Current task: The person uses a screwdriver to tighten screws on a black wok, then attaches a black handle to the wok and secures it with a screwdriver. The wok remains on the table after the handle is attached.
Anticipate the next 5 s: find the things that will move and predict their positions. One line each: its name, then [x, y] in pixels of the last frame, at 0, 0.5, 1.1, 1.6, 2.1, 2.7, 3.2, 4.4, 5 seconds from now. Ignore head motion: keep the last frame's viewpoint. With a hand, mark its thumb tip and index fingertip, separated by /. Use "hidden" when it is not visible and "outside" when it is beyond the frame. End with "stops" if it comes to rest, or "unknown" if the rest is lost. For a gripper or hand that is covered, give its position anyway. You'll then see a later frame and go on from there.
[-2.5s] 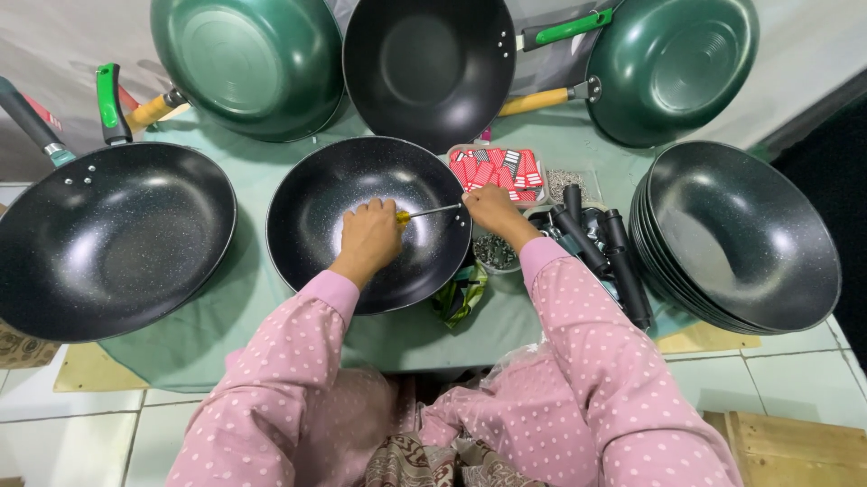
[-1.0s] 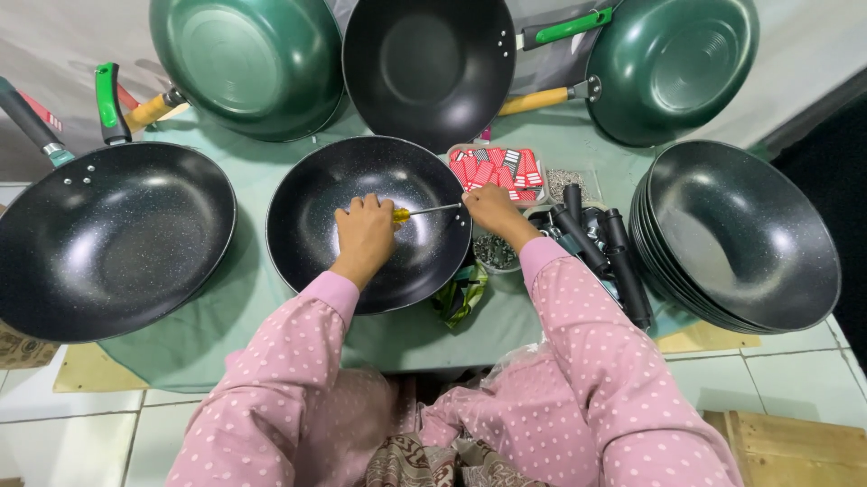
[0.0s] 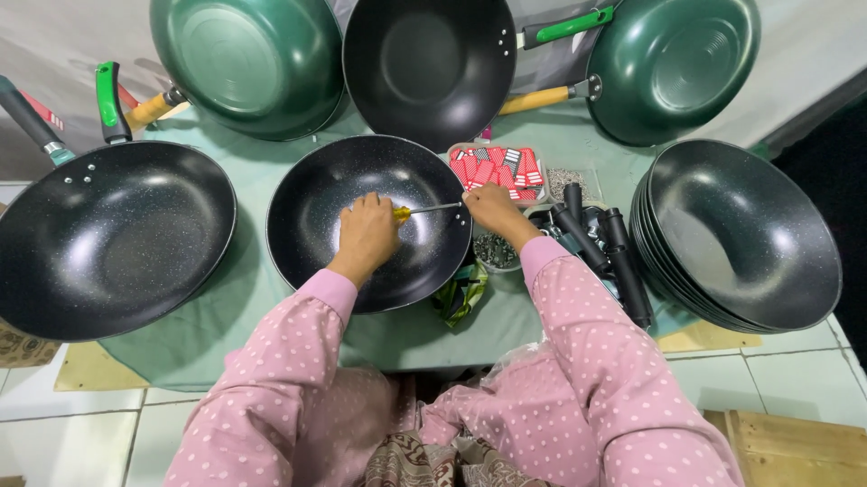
right hand: [465, 199]/[471, 213] [465, 201]/[471, 212] [467, 200]/[470, 212] [467, 198]/[471, 211] [466, 199]/[472, 212] [466, 200]/[472, 213] [465, 197]/[473, 212] [476, 192]/[478, 192] [528, 195]/[524, 193]

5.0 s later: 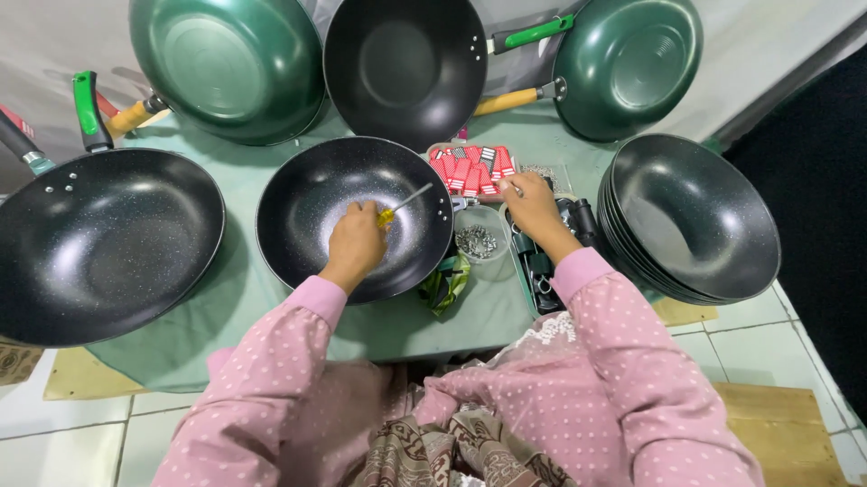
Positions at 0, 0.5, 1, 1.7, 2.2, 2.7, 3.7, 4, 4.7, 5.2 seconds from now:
yellow-handled screwdriver: [390, 212] [461, 276] [488, 304] [512, 275] [520, 284] [528, 287] hidden hidden hidden hidden
black cylindrical wok handle: [552, 224] [552, 224] [552, 224] [546, 223] [543, 224] [542, 208] [406, 196] [405, 198] [404, 200] [407, 216]
left hand: [384, 231]/[373, 220] [459, 285]/[453, 293] [488, 321]/[480, 313] [522, 300]/[502, 273] [522, 309]/[508, 280] [490, 275]/[480, 244] [395, 217]/[388, 186] [393, 216]/[390, 187] [395, 199]/[380, 175] [414, 218]/[403, 189]
right hand: [503, 185]/[499, 184] [479, 289]/[464, 265] [488, 318]/[480, 300] [544, 238]/[538, 233] [544, 220]/[549, 211] [541, 208]/[548, 200] [398, 210]/[396, 179] [397, 209]/[394, 181] [418, 209]/[421, 185] [403, 234]/[395, 212]

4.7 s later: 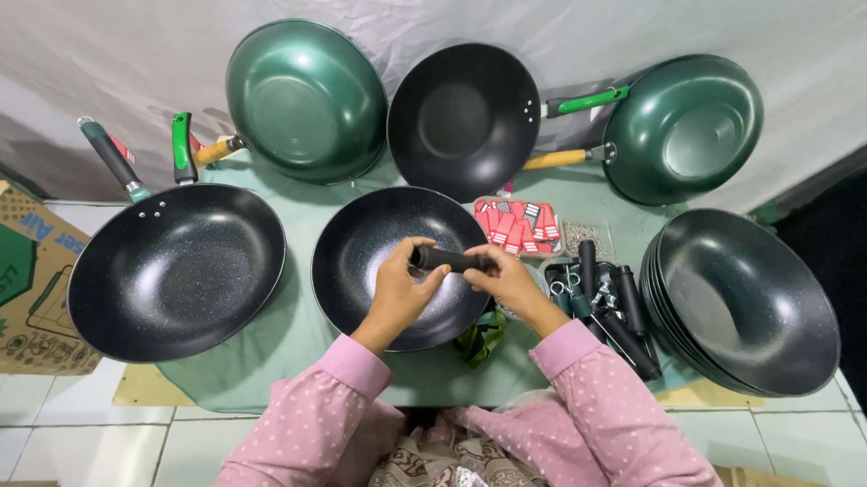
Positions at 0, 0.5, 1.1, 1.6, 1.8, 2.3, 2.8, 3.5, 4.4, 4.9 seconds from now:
black cylindrical wok handle: [450, 260] [451, 276] [439, 258] [452, 269] [451, 276] [450, 276] [433, 267] [455, 270] [498, 239] [570, 248]
left hand: [445, 269]/[433, 245] [461, 289]/[454, 263] [431, 261]/[413, 236] [439, 292]/[440, 268] [439, 298]/[444, 273] [439, 296]/[444, 274] [410, 262]/[415, 240] [448, 302]/[446, 278] [465, 299]/[449, 252] [489, 287]/[488, 260]
right hand: [464, 274]/[468, 250] [446, 295]/[441, 272] [458, 281]/[459, 258] [451, 276]/[460, 250] [442, 289]/[447, 261] [441, 288]/[445, 260] [438, 300]/[436, 277] [450, 273]/[459, 248] [487, 255]/[495, 230] [551, 255]/[561, 235]

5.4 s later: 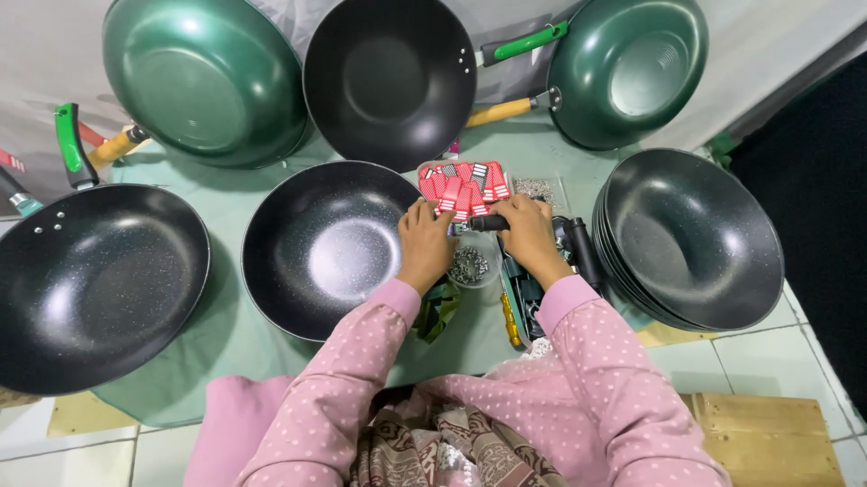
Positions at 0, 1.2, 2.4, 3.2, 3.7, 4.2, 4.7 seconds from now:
right hand: [501, 234]/[494, 214] [501, 233]/[491, 214] [481, 216]/[476, 216] [480, 233]/[474, 215] [494, 228]/[487, 211] stops

